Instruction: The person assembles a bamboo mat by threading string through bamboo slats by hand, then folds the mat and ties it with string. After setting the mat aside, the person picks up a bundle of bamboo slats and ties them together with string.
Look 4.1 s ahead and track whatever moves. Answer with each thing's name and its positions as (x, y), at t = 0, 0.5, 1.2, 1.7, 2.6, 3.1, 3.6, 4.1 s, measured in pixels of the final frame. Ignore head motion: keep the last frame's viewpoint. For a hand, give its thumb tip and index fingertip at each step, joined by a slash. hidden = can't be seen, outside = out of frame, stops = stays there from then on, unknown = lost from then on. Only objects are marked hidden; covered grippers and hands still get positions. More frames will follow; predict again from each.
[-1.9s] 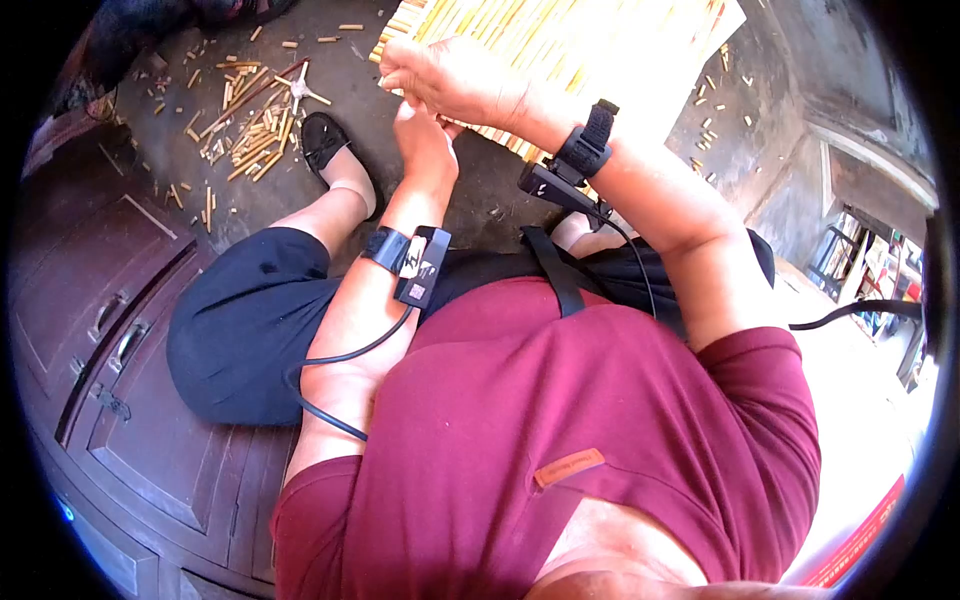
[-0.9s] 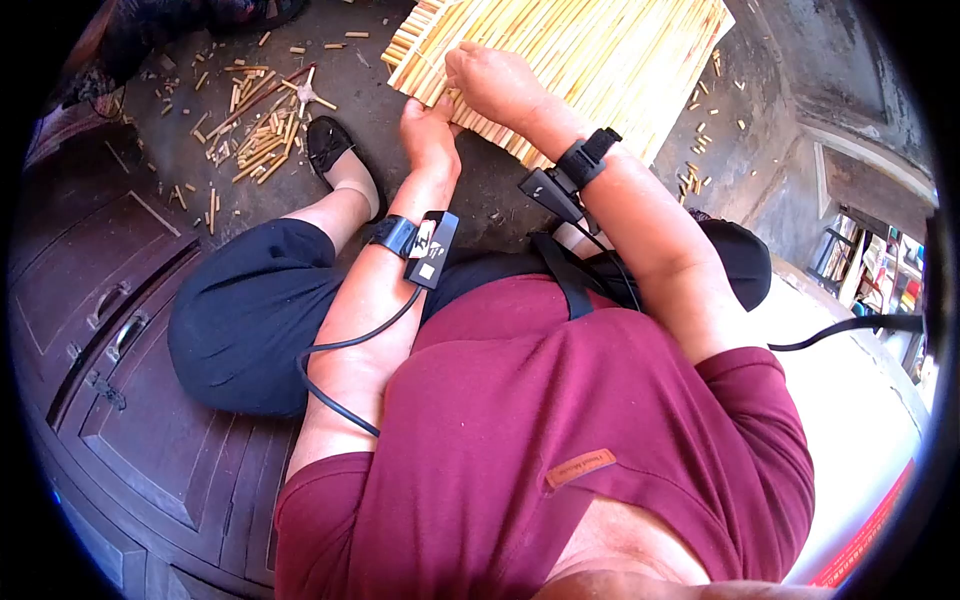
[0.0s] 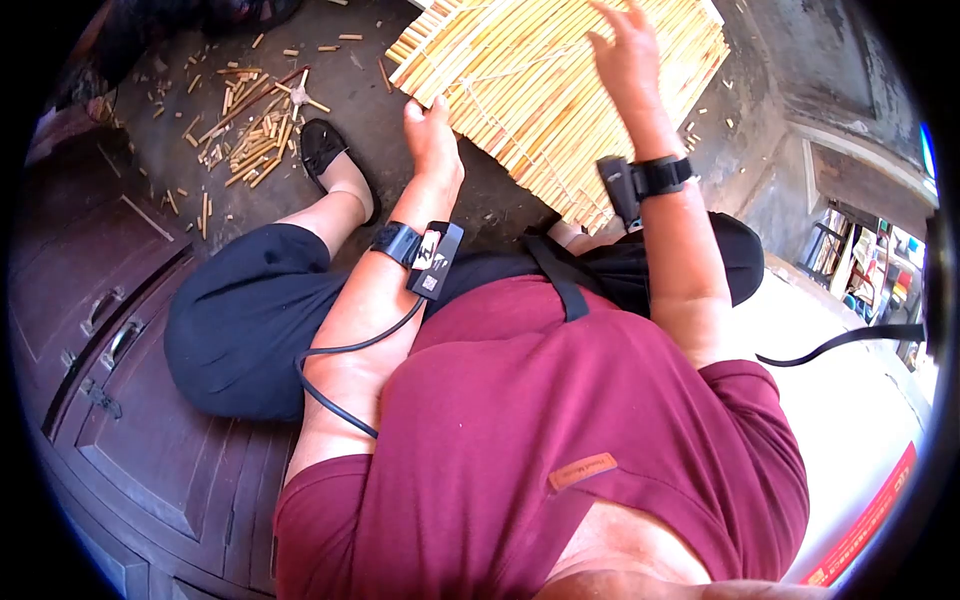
bamboo slat mat: (558, 78) (567, 66) (570, 74) (576, 87) (558, 82) stops
white string with needle: (518, 69) (461, 96) (447, 83) (442, 58) (576, 88) hidden hidden hidden
left hand: (439, 90)/(435, 82) (434, 86)/(437, 73) (439, 84)/(440, 74) (453, 90)/(448, 73) (562, 104)/(563, 73) unknown
right hand: (577, 35)/(572, 9) (466, 91)/(474, 92) (442, 64)/(443, 75) (440, 45)/(443, 60) (609, 94)/(613, 107) unknown

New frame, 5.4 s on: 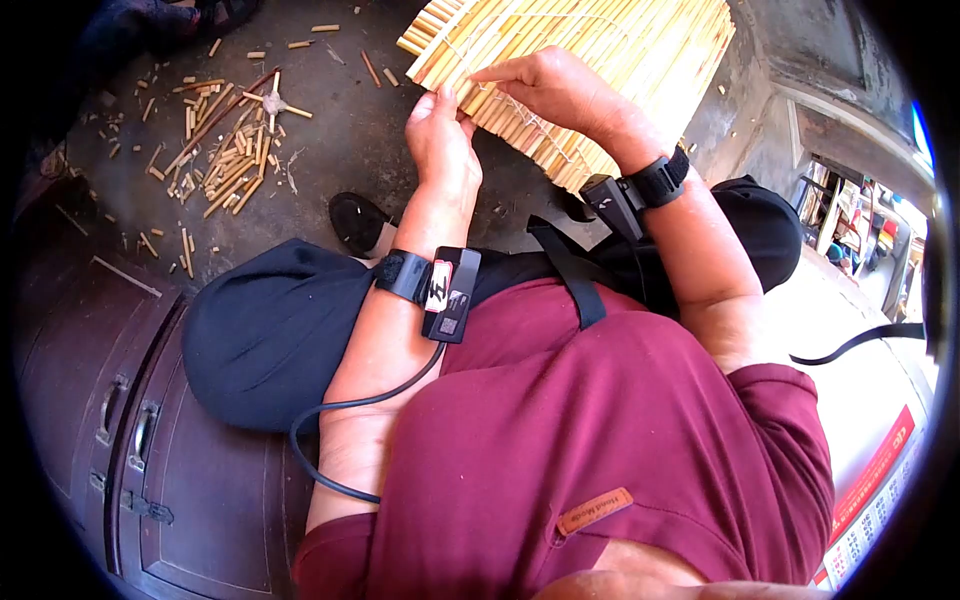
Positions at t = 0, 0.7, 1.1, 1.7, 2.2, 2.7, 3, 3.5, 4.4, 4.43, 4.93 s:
bamboo slat mat: (585, 52) (593, 44) (592, 45) (597, 43) (594, 46) (595, 50) (595, 48) (594, 40) (589, 40) (592, 40) (811, 82)
white string with needle: (502, 82) (464, 74) (461, 79) hidden hidden hidden hidden hidden (510, 82) (519, 84) (677, 162)
left hand: (444, 78)/(452, 69) (448, 80)/(450, 67) (448, 77)/(447, 62) (448, 74)/(448, 61) (453, 74)/(447, 63) (452, 71)/(449, 61) (451, 72)/(447, 61) (447, 69)/(447, 59) (487, 92)/(475, 77) (497, 89)/(487, 73) (822, 226)/(856, 204)
right hand: (500, 81)/(479, 74) (485, 77)/(487, 70) (483, 67)/(480, 65) (481, 64)/(489, 58) (464, 85)/(473, 75) (475, 74)/(486, 69) (475, 78)/(484, 74) (459, 84)/(467, 76) (523, 41)/(535, 6) (537, 49)/(551, 15) (806, 255)/(856, 206)

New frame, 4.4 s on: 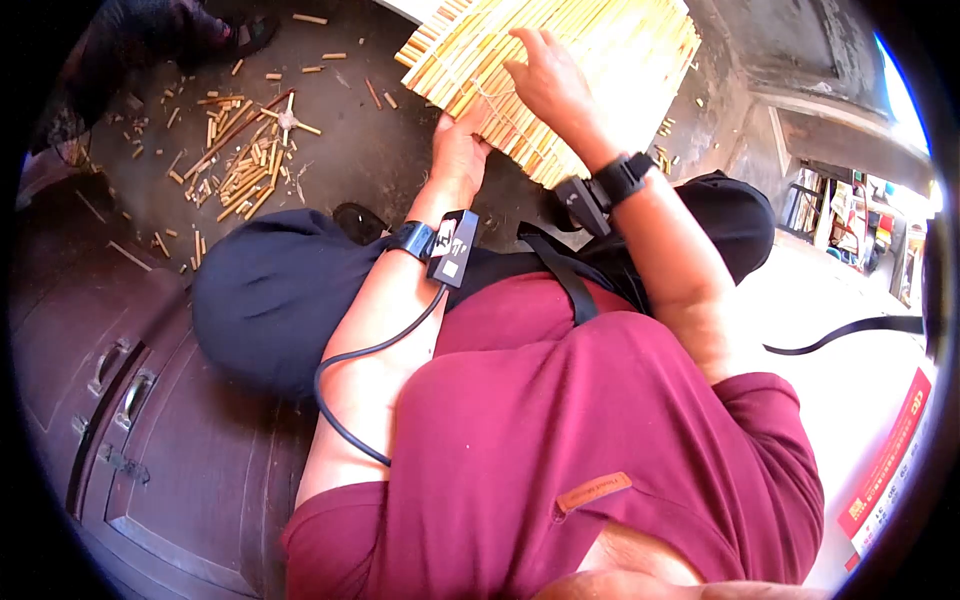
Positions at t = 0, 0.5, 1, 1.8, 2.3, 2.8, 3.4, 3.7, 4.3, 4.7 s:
bamboo slat mat: (562, 57) (820, 101) (775, 171) (839, 209) (782, 315) (725, 301) (671, 272) (658, 268) (654, 231) (638, 235)
white string with needle: (492, 90) (626, 133) (765, 213) (828, 306) (761, 272) (767, 274) (732, 238) (743, 251) (768, 283) (725, 240)
left hand: (476, 98)/(469, 87) (733, 121)/(755, 89) (764, 232)/(797, 224) (804, 227)/(822, 180) (786, 303)/(812, 259) (773, 257)/(791, 221) (747, 194)/(765, 148) (739, 180)/(762, 132) (747, 150)/(748, 87) (745, 145)/(754, 86)
right hand: (504, 60)/(514, 31) (737, 159)/(783, 117) (702, 211)/(721, 186) (804, 340)/(812, 321) (774, 301)/(764, 302) (796, 268)/(788, 257) (764, 206)/(741, 218) (756, 194)/(730, 206) (805, 256)/(781, 250) (785, 188)/(766, 214)

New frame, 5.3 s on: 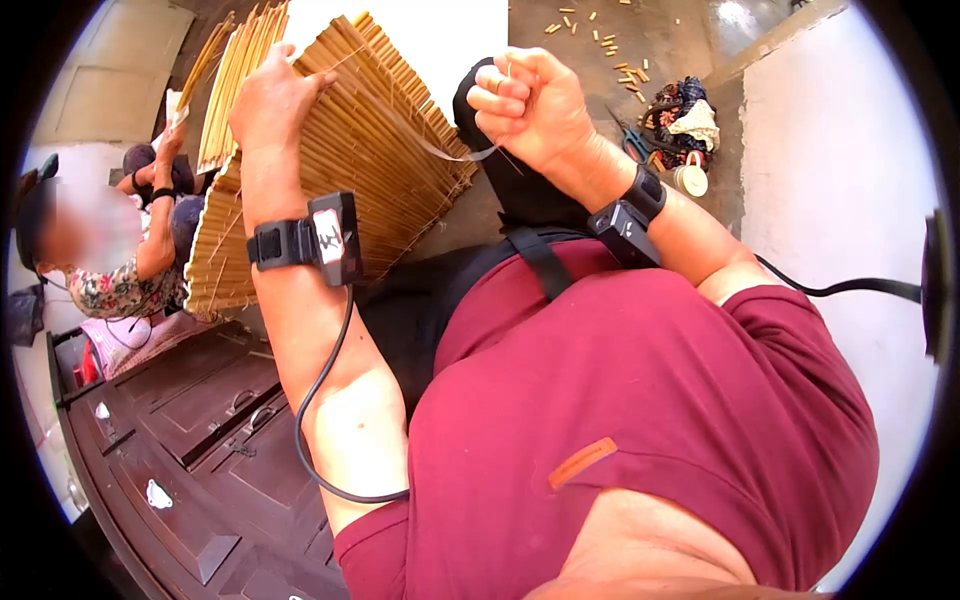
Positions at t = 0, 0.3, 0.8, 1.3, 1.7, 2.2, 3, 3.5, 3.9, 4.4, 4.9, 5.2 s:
bamboo slat mat: (348, 172) (350, 162) (362, 159) (346, 158) (346, 155) (343, 150) (375, 151) (379, 149) (371, 148) (373, 145) (365, 137) (347, 139)
white string with needle: (450, 153) (496, 116) (512, 75) (498, 93) (504, 84) (501, 88) (513, 97) (479, 88) (536, 77) (542, 80) (513, 89) (511, 79)
left hand: (333, 70)/(289, 53) (333, 70)/(296, 49) (334, 68)/(294, 57) (333, 74)/(294, 67) (321, 85)/(298, 56) (318, 88)/(295, 66) (321, 75)/(308, 51) (319, 74)/(301, 47) (316, 74)/(301, 49) (318, 75)/(302, 47) (326, 78)/(302, 53) (328, 77)/(302, 56)
right hand: (512, 59)/(536, 85) (579, 46)/(574, 59) (697, 99)/(691, 99) (687, 120)/(693, 126) (715, 112)/(708, 109) (705, 123)/(702, 119) (677, 120)/(674, 108) (607, 121)/(610, 129) (714, 104)/(714, 106) (727, 113)/(727, 116) (729, 125)/(728, 125) (721, 54)/(716, 50)

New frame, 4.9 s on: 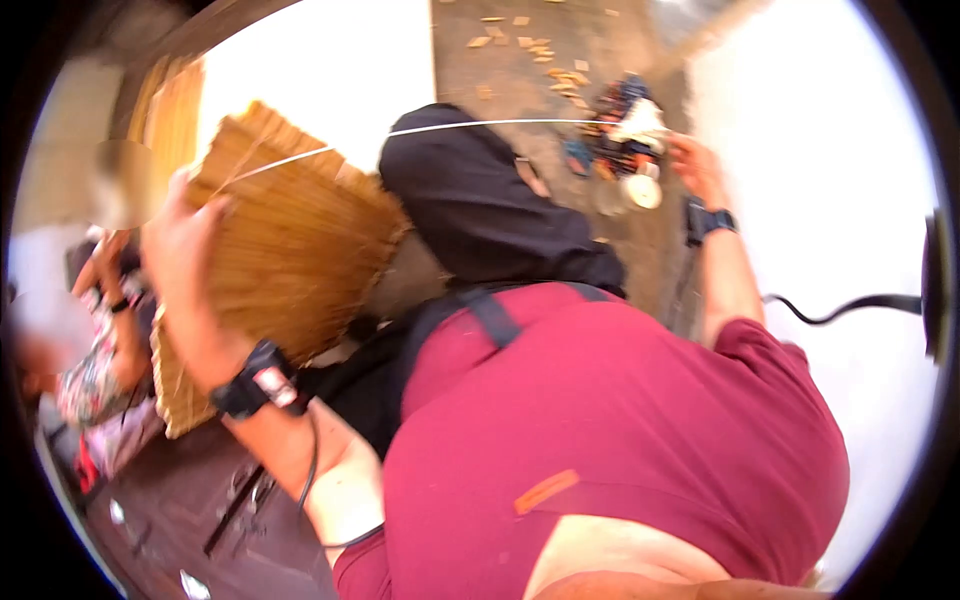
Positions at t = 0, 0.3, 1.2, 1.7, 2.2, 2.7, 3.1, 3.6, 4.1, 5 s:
bamboo slat mat: (278, 247) (260, 254) (236, 279) (255, 284) (263, 304) (258, 313) (251, 302) (241, 287) (233, 281) (238, 277)
white string with needle: (435, 127) (428, 124) (214, 193) (228, 210) (235, 253) (227, 259) (220, 242) (210, 220) (202, 211) (209, 204)
left hand: (221, 197)/(194, 168) (224, 193)/(195, 170) (188, 195)/(189, 177) (192, 203)/(190, 199) (189, 235)/(189, 230) (183, 239)/(181, 235) (179, 222)/(179, 218) (177, 203)/(178, 203) (173, 193)/(175, 197) (180, 186)/(181, 193)
right hand: (676, 131)/(674, 130) (664, 60)/(657, 55) (196, 138)/(201, 139) (245, 213)/(253, 206) (272, 257)/(249, 238) (267, 265)/(236, 243) (261, 252)/(230, 230) (245, 226)/(217, 211) (235, 219)/(210, 201) (239, 202)/(218, 191)

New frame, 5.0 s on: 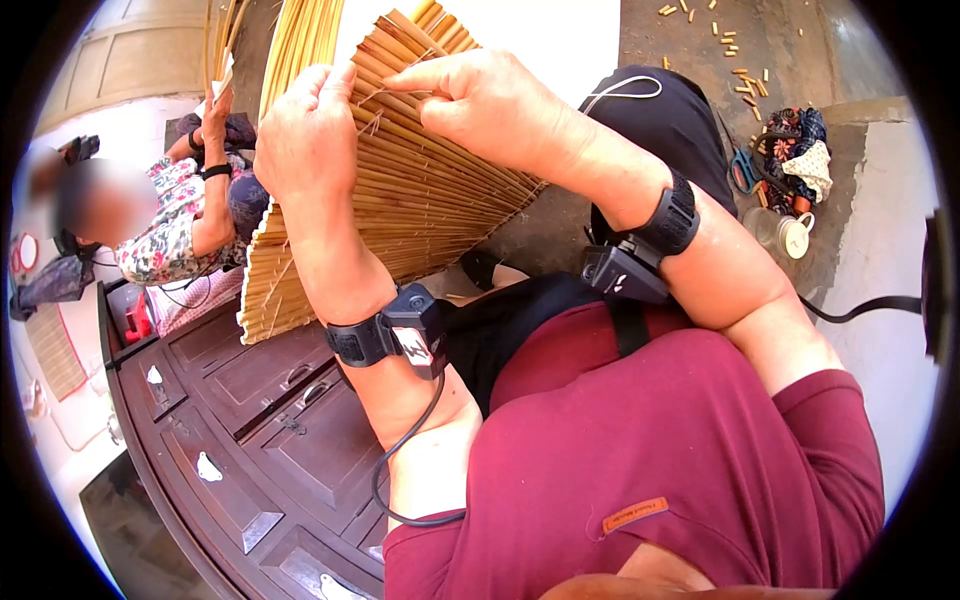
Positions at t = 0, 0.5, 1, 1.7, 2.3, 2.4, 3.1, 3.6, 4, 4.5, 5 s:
bamboo slat mat: (393, 183) (419, 222) (480, 289) (518, 370) (535, 374) (537, 371) (518, 366) (516, 368) (516, 369) (536, 345) outside
white string with needle: (382, 90) (439, 136) (558, 241) (636, 322) (643, 327) (644, 329) (617, 325) (614, 323) (613, 330) (695, 223) outside
left hand: (342, 60)/(338, 70) (393, 135)/(362, 124) (505, 271)/(482, 252) (578, 351)/(568, 335) (599, 354)/(594, 329) (597, 354)/(596, 329) (569, 339)/(570, 318) (568, 336)/(566, 315) (571, 338)/(566, 319) (535, 402)/(540, 362) (213, 562)/(168, 553)
right hand: (427, 98)/(397, 77) (474, 148)/(453, 137) (585, 253)/(557, 248) (651, 330)/(638, 336) (653, 336)/(636, 339) (651, 338)/(633, 338) (626, 337)/(602, 333) (624, 329)/(600, 330) (617, 325)/(594, 325) (640, 351)/(620, 349) unknown

